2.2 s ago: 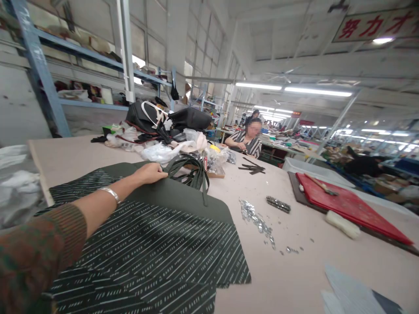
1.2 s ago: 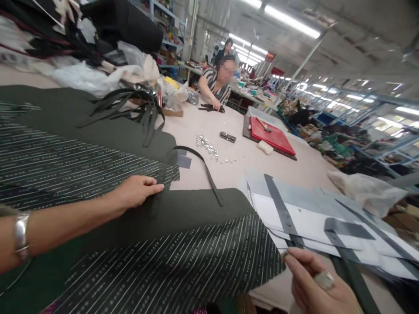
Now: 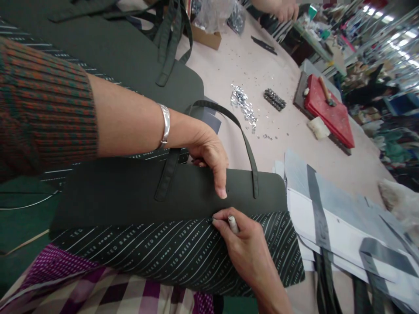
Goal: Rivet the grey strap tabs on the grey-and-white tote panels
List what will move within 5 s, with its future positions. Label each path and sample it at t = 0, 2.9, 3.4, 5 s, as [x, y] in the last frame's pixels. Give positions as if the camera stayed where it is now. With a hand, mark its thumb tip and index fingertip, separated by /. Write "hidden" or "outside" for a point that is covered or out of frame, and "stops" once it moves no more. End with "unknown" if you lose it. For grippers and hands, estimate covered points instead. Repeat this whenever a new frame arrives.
green tote panel with grey-and-white back: [180, 222] hidden [144, 174] [158, 170]
white-handled riveting tool: [233, 224] [274, 134] [202, 172] [242, 196]
right hand: [216, 220]/[213, 223] [260, 136]/[255, 144] [192, 173]/[187, 180] [247, 167]/[240, 173]

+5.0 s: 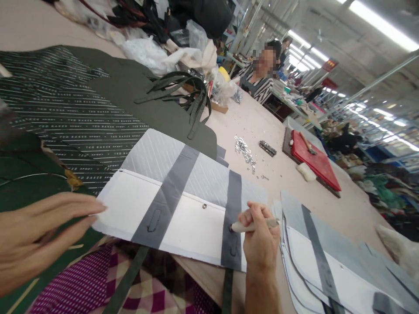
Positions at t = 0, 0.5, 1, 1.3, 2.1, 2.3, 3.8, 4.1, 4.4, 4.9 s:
green tote panel with grey-and-white back: [189, 201] [182, 196] [176, 195] [175, 194] [180, 195] [179, 191] hidden [241, 230] [283, 249] [375, 289]
white-handled riveting tool: [252, 226] [233, 210] [225, 206] [227, 202] [207, 186] [204, 183] hidden outside outside outside
right hand: [254, 203]/[249, 207] [256, 192]/[249, 199] [248, 189]/[244, 194] [244, 186]/[235, 188] unknown

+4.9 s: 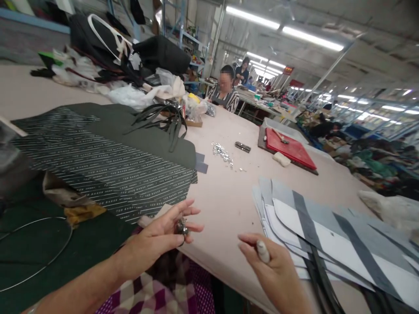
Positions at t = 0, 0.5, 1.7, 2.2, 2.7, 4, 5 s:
green tote panel with grey-and-white back: [121, 161] [121, 161] [138, 167] [137, 168] [171, 210] [180, 227] [179, 191]
white-handled riveting tool: [263, 251] [191, 228] hidden hidden [270, 225] [211, 231] [247, 226]
left hand: [184, 237]/[193, 201] [171, 233]/[185, 198] [139, 129]/[133, 126] [147, 113]/[138, 118] [174, 171]/[163, 177] [200, 210]/[196, 210] unknown
right hand: [245, 241]/[240, 241] [183, 233]/[173, 233] unknown

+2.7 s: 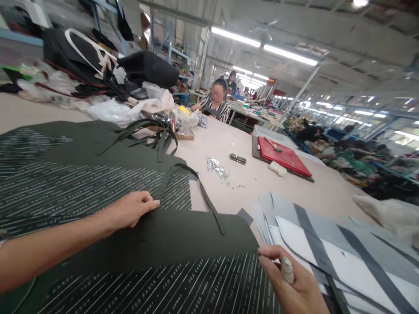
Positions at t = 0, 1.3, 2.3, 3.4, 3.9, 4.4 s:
green tote panel with grey-and-white back: [157, 266] [171, 284] [170, 229] [167, 232] [166, 233] [156, 235]
white-handled riveting tool: [287, 270] [213, 277] [256, 264] [248, 193] [242, 201] [195, 221]
left hand: [163, 201]/[150, 208] [197, 249]/[192, 249] unknown
right hand: [263, 254]/[261, 257] [204, 276]/[198, 280] [242, 260]/[241, 270] [231, 192]/[233, 188] [227, 192]/[227, 200] [189, 225]/[189, 233]

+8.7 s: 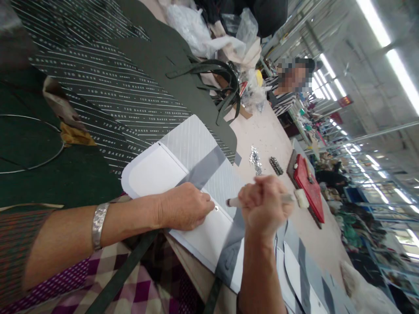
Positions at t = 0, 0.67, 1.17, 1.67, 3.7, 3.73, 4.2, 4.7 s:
green tote panel with grey-and-white back: [196, 192] [180, 177] [312, 275] [327, 308] stops
green tote panel with grey-and-white back: [128, 100] [128, 100] [128, 100] [128, 100] [169, 128] [170, 129] [196, 131] [179, 265]
white-handled riveting tool: [255, 201] [197, 310] outside outside hidden hidden hidden outside
right hand: [263, 177]/[251, 185] outside/[189, 296] outside outside unknown

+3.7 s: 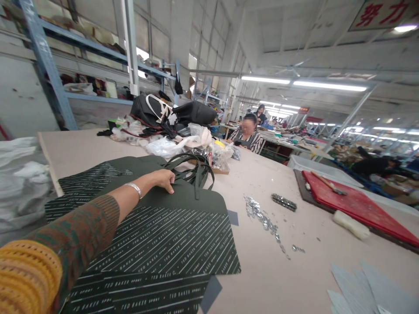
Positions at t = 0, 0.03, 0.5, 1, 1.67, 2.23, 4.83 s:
green tote panel with grey-and-white back: [160, 227] [161, 227] [164, 241] hidden outside outside hidden
white-handled riveting tool: hidden hidden hidden hidden outside outside [318, 254]
left hand: [175, 187]/[172, 183] [175, 186]/[171, 183] [200, 186]/[192, 179] outside outside outside unknown

